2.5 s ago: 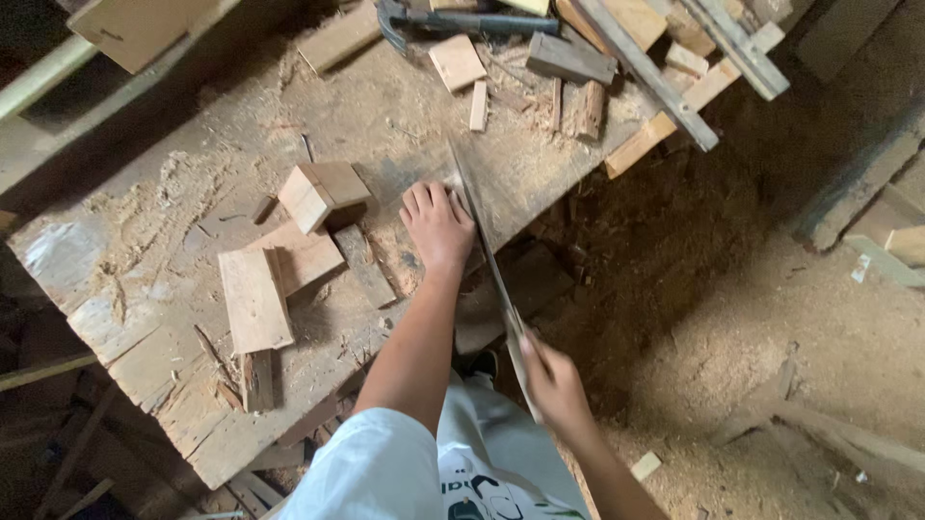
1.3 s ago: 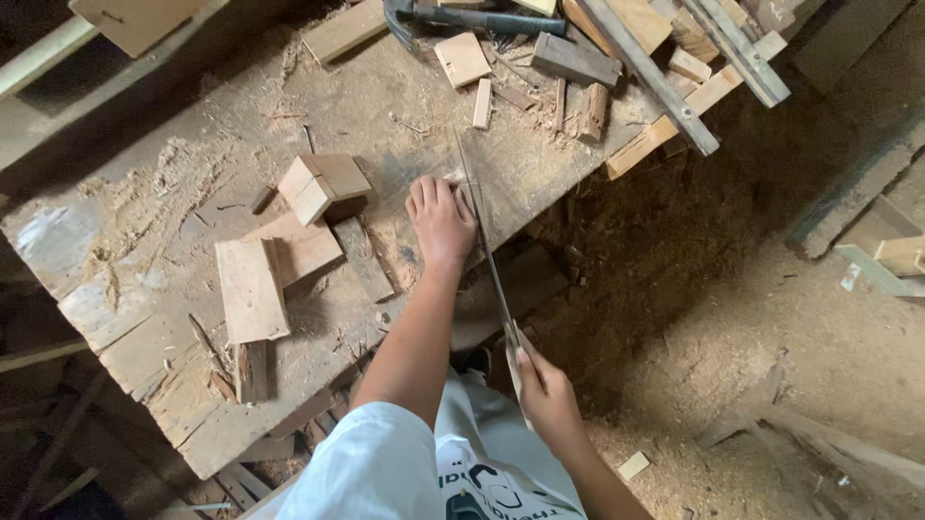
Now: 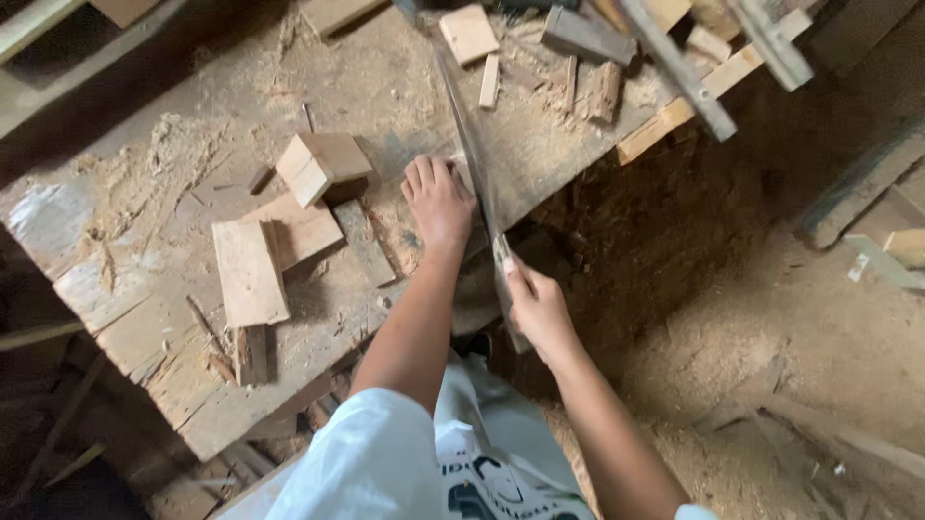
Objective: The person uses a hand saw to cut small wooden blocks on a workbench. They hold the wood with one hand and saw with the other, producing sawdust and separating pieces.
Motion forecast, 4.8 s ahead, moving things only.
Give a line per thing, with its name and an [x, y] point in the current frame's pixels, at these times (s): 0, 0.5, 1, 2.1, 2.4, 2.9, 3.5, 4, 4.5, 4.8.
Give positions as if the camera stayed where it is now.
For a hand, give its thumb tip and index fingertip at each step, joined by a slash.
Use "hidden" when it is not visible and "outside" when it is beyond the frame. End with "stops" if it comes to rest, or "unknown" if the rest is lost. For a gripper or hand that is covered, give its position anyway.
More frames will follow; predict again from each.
hand saw with wooden handle: [481, 199] [479, 209] [478, 184] [525, 312] [610, 318] [598, 285] [587, 281] [565, 309] [548, 312] [593, 321]
small flat wooden block with saw groove: [452, 176] [449, 175] [452, 172] [454, 181] [458, 186] [452, 185] [433, 199] [369, 236] [405, 222] [407, 235]
left hand: [456, 171]/[446, 164] [451, 166]/[435, 157] [448, 169]/[438, 159] [447, 179]/[434, 165] [455, 197]/[436, 162] [467, 226]/[426, 163] [431, 224]/[427, 206] [364, 242]/[356, 231] [391, 232]/[385, 214] [382, 251]/[371, 196]
right hand: [509, 271]/[502, 263] [515, 282]/[508, 273] [511, 258]/[499, 255] [576, 420]/[563, 418] [630, 446]/[618, 424] [607, 409]/[601, 371] [604, 367]/[599, 332] [586, 394]/[599, 355] [585, 405]/[593, 364] [602, 404]/[611, 367]

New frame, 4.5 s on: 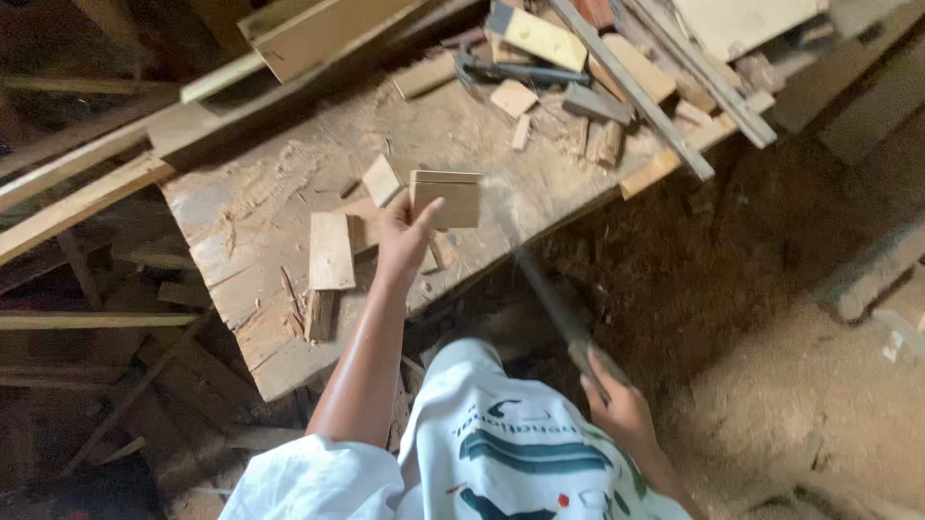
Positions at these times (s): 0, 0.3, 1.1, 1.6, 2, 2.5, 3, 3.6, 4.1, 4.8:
hand saw with wooden handle: [551, 299] [585, 302] [581, 277] [586, 260] [582, 265] [547, 270] [541, 259] [549, 262] [579, 251] [570, 220]
small flat wooden block with saw groove: [448, 199] [457, 163] [522, 175] [536, 204] [508, 208] [524, 235] [511, 246] [513, 246] [494, 196] [494, 200]
left hand: [439, 202]/[435, 195] [444, 164]/[440, 143] [525, 188]/[530, 166] [529, 198]/[527, 191] [494, 217]/[478, 200] [519, 227]/[514, 210] [516, 233]/[493, 215] [513, 277]/[500, 234] [481, 194]/[444, 168] [491, 205]/[486, 181]
right hand: [580, 377]/[588, 345] [593, 370]/[600, 342] [592, 370]/[592, 345] [596, 364]/[587, 355] [595, 362]/[583, 350] [554, 337]/[540, 351] [567, 326]/[551, 333] [574, 332]/[559, 340] [595, 333]/[578, 331] [580, 318]/[563, 316]

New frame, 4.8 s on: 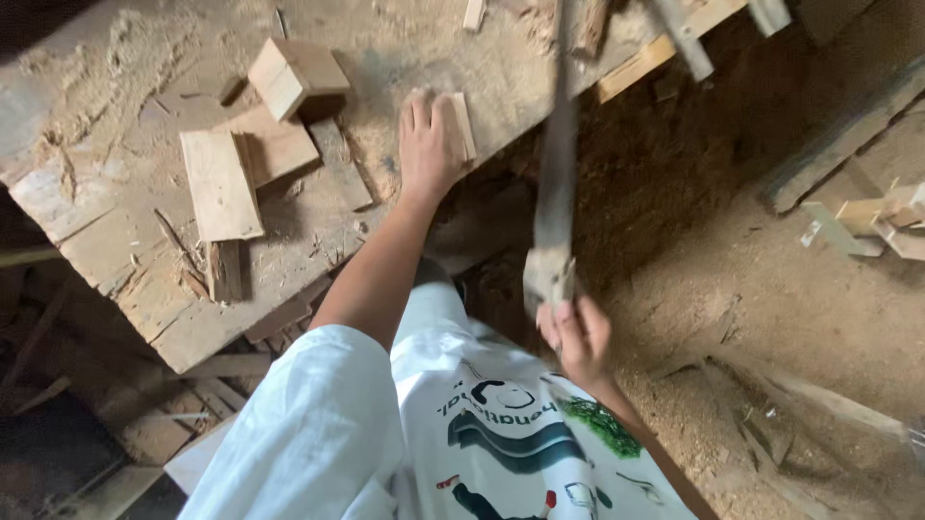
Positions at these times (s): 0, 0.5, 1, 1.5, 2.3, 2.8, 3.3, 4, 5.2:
hand saw with wooden handle: [555, 173] [473, 140] [478, 128] [466, 137] [462, 141] [481, 183] [493, 245] [476, 212] [502, 199]
small flat wooden block with saw groove: [452, 127] [447, 125] [447, 128] [445, 123] [441, 128] [448, 133] [461, 164] [463, 167] [478, 153]
left hand: [449, 134]/[441, 100] [428, 107]/[425, 100] [433, 126]/[424, 97] [431, 114]/[424, 103] [430, 123]/[422, 97] [448, 131]/[438, 107] [453, 157]/[445, 140] [451, 161]/[445, 144] [474, 156]/[469, 129]
right hand: [561, 309]/[541, 300] [494, 224]/[491, 209] [495, 222]/[489, 210] [494, 232]/[486, 232] [485, 218]/[476, 218] [503, 265]/[496, 250] [512, 302]/[511, 285] [503, 294]/[498, 281] [522, 277]/[516, 264]

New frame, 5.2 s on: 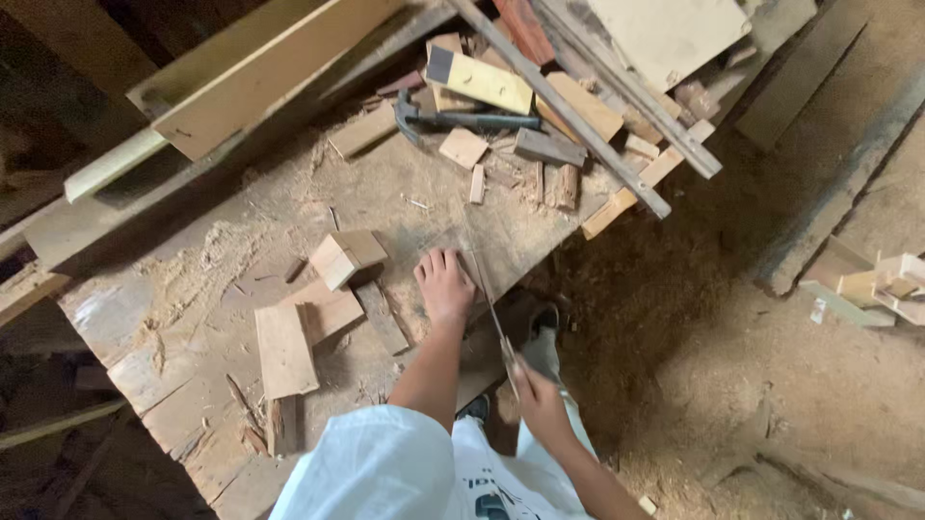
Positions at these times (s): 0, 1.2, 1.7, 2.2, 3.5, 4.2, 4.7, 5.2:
hand saw with wooden handle: [490, 306] [481, 272] [485, 279] [492, 323] [495, 319] [479, 261] [479, 260] [489, 285]
right hand: [518, 375]/[513, 363] [510, 346]/[508, 334] [510, 345]/[506, 339] [521, 384]/[517, 375] [521, 378]/[516, 377] [507, 325]/[506, 320] [512, 313]/[504, 315] [520, 335]/[511, 338]

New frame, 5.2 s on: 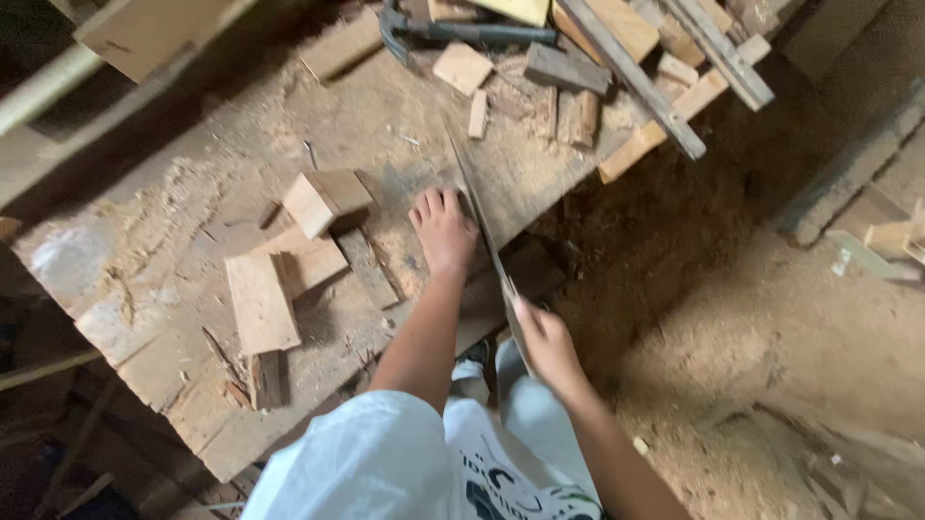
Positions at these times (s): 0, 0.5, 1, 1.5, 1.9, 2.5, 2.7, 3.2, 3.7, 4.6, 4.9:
hand saw with wooden handle: [488, 246] [488, 251] [493, 258] [496, 268] [484, 243] [499, 265] [487, 231] [506, 290] [478, 218] [501, 310] [513, 300]
left hand: [463, 219]/[452, 196] [463, 217]/[451, 198] [456, 215]/[446, 198] [457, 219]/[447, 196] [457, 218]/[446, 199] [459, 217]/[448, 197] [468, 227]/[450, 197] [458, 217]/[448, 196] [464, 218]/[448, 195] [445, 208]/[438, 194] [439, 212]/[436, 195]
right hand: [519, 303]/[509, 303] [518, 313]/[512, 309] [528, 325]/[518, 344] [527, 328]/[516, 337] [518, 308]/[508, 325] [531, 329]/[525, 352] [526, 302]/[521, 309] [545, 361]/[537, 365] [512, 279]/[509, 280] [549, 394]/[544, 379] [563, 379]/[549, 371]

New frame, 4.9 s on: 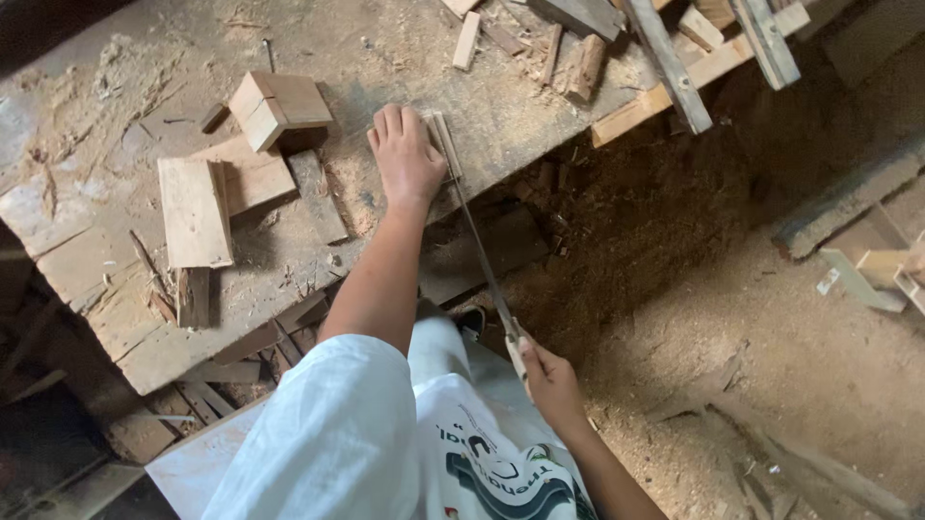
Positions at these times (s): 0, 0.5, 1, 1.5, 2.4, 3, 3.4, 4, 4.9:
hand saw with wooden handle: [484, 257] [489, 244] [463, 148] [435, 119] [473, 224] [450, 135] [447, 154] [520, 233] [462, 120]
small flat wooden block with saw groove: [438, 147] [431, 143] [430, 141] [424, 134] [427, 136] [431, 134] [420, 132] [424, 132] [429, 136]
left hand: [417, 149]/[415, 128] [419, 143]/[414, 120] [412, 144]/[410, 118] [419, 140]/[404, 115] [409, 123]/[402, 114] [411, 135]/[404, 112] [410, 129]/[395, 104] [402, 138]/[386, 86] [415, 141]/[398, 112]
right hand: [523, 347]/[511, 336] [538, 324]/[527, 333] [509, 242]/[497, 239] [461, 180]/[458, 148] [515, 337]/[514, 309] [482, 226]/[480, 187] [477, 236]/[474, 207] [540, 309]/[543, 273] [502, 193]/[494, 168]

